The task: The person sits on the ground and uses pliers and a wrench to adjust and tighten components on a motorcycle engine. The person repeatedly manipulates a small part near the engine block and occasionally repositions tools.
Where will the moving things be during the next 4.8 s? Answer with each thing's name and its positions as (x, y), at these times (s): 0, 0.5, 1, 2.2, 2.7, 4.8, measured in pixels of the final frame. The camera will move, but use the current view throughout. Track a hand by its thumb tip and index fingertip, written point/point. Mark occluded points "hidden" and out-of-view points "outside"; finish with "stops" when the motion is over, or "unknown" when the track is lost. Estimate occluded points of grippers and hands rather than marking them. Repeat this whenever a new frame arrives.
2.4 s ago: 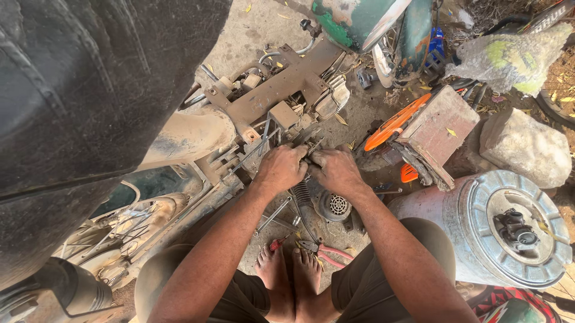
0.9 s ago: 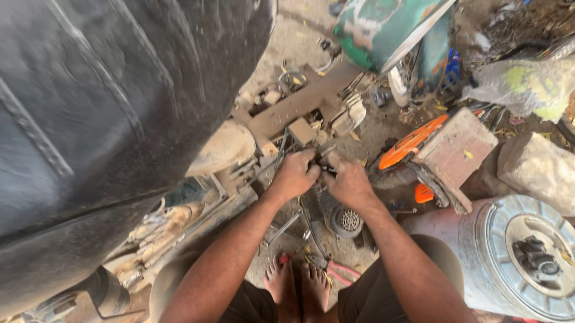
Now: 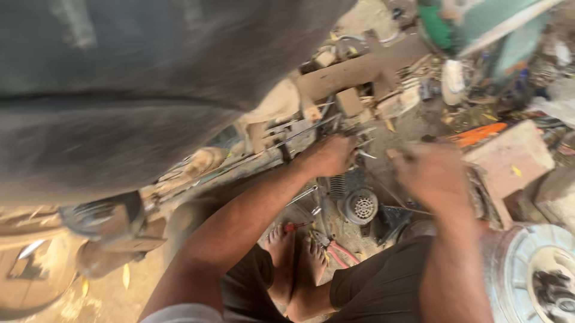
right hand: (390, 156)/(400, 153) (398, 179)/(394, 177) (432, 140)/(482, 130) (358, 162)/(362, 154) (356, 164)/(362, 162) unknown

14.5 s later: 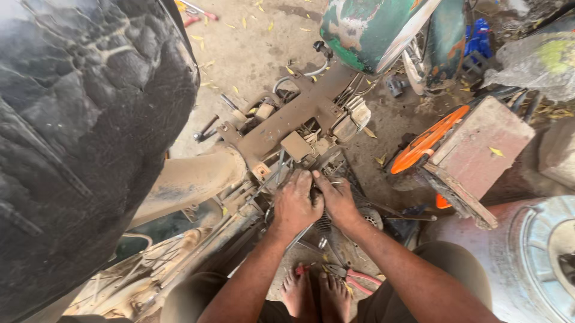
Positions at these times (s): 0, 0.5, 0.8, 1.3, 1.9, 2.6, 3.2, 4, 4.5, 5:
carburetor throttle slide with needle and spring on cable: (323, 183) hidden hidden hidden (322, 195) (325, 192) stops
right hand: (317, 176)/(312, 186) (325, 170)/(324, 188) (326, 172)/(325, 186) (325, 193)/(319, 183) (325, 186)/(316, 190) (324, 198)/(331, 192) (328, 197)/(330, 186) (324, 201)/(324, 190) (329, 200)/(329, 192) (327, 200)/(330, 193)

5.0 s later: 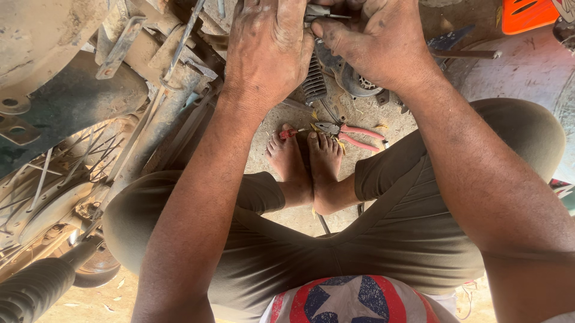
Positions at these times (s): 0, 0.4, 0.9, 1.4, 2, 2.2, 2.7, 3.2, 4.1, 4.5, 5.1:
carburetor throttle slide with needle and spring on cable: (317, 12) (318, 12) (318, 12) (321, 15) (316, 25) (303, 33) (301, 47) (283, 41) (286, 8) (293, 17) (289, 1)
left hand: (302, 24)/outside (303, 21)/outside (306, 25)/outside (305, 31)/outside (295, 36)/outside (283, 6)/outside (248, 29)/(252, 13) (269, 53)/(261, 40) (278, 6)/(282, 4) outside outside
right hand: (320, 29)/(325, 15) (315, 26)/(320, 4) (315, 24)/(320, 12) (318, 32)/(328, 11) (318, 45)/(322, 26) (316, 51)/(317, 33) (309, 62)/(331, 34) outside (291, 7)/(298, 4) outside/(274, 16) (281, 21)/(288, 5)

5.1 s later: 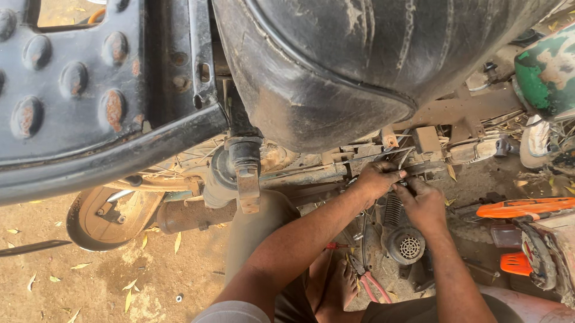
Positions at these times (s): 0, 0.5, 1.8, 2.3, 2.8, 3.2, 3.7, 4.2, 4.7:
carburetor throttle slide with needle and spring on cable: (403, 183) (399, 185) (408, 197) (402, 198) (395, 196) (401, 198) (418, 195) (413, 195) (409, 191)
left hand: (404, 174)/(402, 174) (398, 165)/(392, 161) (401, 180)/(398, 184) (404, 185)/(401, 190) (393, 170)/(393, 179) (396, 174)/(395, 183) (400, 195)/(413, 180) (396, 189)/(407, 185) (397, 190)/(397, 182)
right hand: (397, 187)/(402, 184) (392, 192)/(402, 190) (402, 201)/(413, 200) (397, 201)/(407, 204) (391, 200)/(400, 196) (395, 201)/(407, 203) (408, 202)/(421, 189) (406, 203)/(416, 196) (420, 197)/(433, 192)

